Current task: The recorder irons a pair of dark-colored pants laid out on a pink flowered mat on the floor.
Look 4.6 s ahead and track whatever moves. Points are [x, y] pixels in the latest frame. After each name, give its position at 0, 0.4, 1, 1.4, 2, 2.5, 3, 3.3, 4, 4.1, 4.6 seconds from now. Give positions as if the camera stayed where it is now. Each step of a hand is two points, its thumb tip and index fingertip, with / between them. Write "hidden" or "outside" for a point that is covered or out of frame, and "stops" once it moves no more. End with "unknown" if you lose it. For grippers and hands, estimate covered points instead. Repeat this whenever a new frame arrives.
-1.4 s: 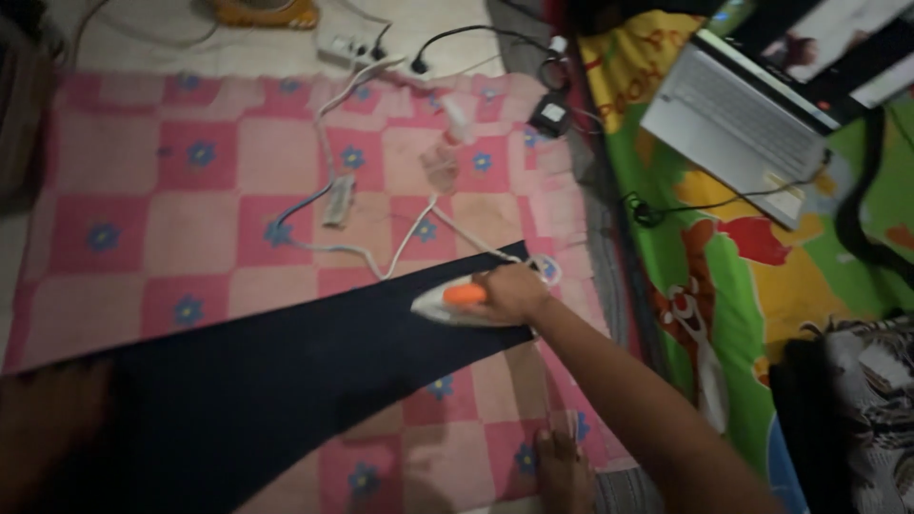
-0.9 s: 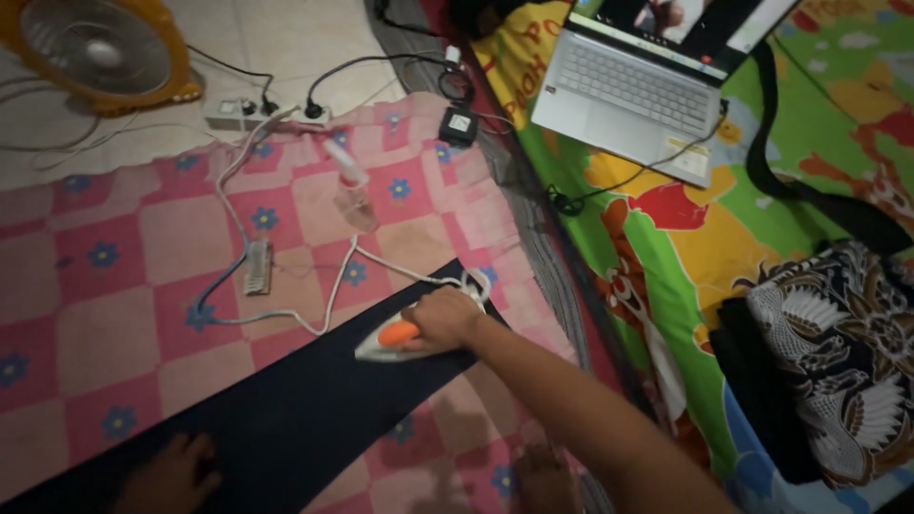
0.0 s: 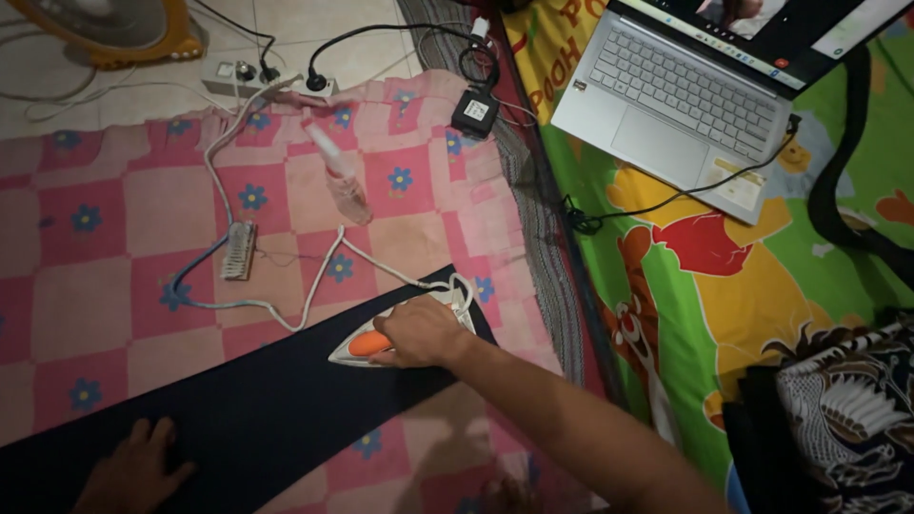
white iron with orange handle: [388, 341] [398, 346] [392, 347] [366, 358] [323, 380] [291, 403] [272, 411] [294, 401] [394, 339] [403, 332] [421, 312]
left hand: [190, 466]/[165, 419] [189, 464]/[162, 418] [198, 464]/[164, 424] [197, 476]/[170, 442] outside/[136, 476] outside/[69, 488] outside/[69, 492] outside/[67, 495] outside/[70, 488] outside/[72, 488] outside/[65, 494]
right hand: [376, 366]/[390, 335] [379, 369]/[391, 338] [382, 374]/[396, 339] [356, 389]/[377, 354] [309, 405]/[333, 369] [277, 428]/[300, 386] [260, 444]/[281, 401] [275, 426]/[305, 387] [375, 345]/[401, 312] [383, 335]/[410, 303] [403, 314]/[434, 291]

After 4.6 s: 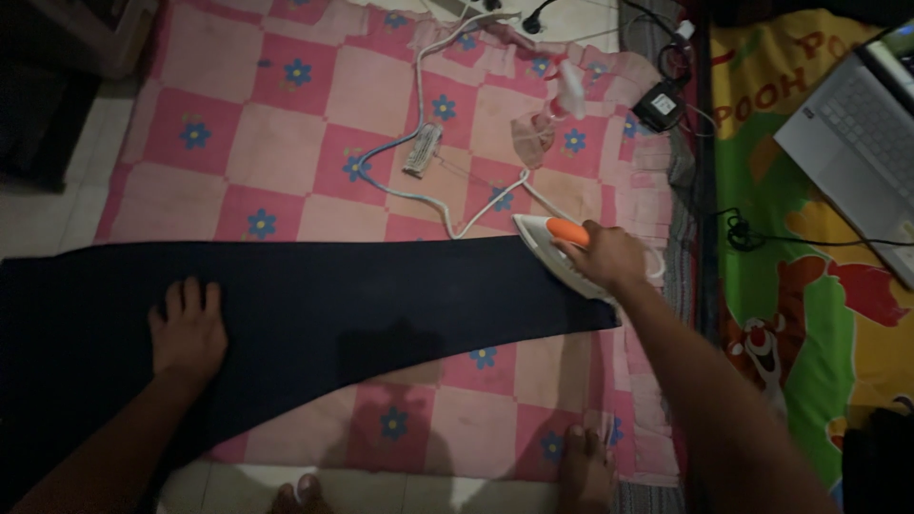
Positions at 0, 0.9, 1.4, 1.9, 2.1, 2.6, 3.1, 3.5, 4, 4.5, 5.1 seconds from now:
white iron with orange handle: [568, 251] [357, 295] [350, 294] [418, 76] [363, 95] [297, 306] [305, 326] [310, 314] [313, 312] [355, 302] [321, 303]
left hand: [214, 324]/[209, 287] [131, 331]/[153, 302] [165, 377]/[154, 332] [166, 372]/[146, 327] [167, 368]/[146, 333] [150, 364]/[136, 329] [153, 365]/[125, 325] [158, 363]/[133, 322] [295, 329]/[286, 281] [348, 318]/[346, 283] [259, 309]/[238, 279]
right hand: [556, 246]/[585, 238] [353, 305]/[370, 277] [349, 299]/[361, 270] [415, 78]/[434, 36] [354, 94]/[370, 58] [282, 310]/[305, 282] [293, 340]/[305, 306] [295, 316]/[313, 284] [523, 256]/[532, 245] [626, 311]/[636, 323] [475, 303]/[458, 278]

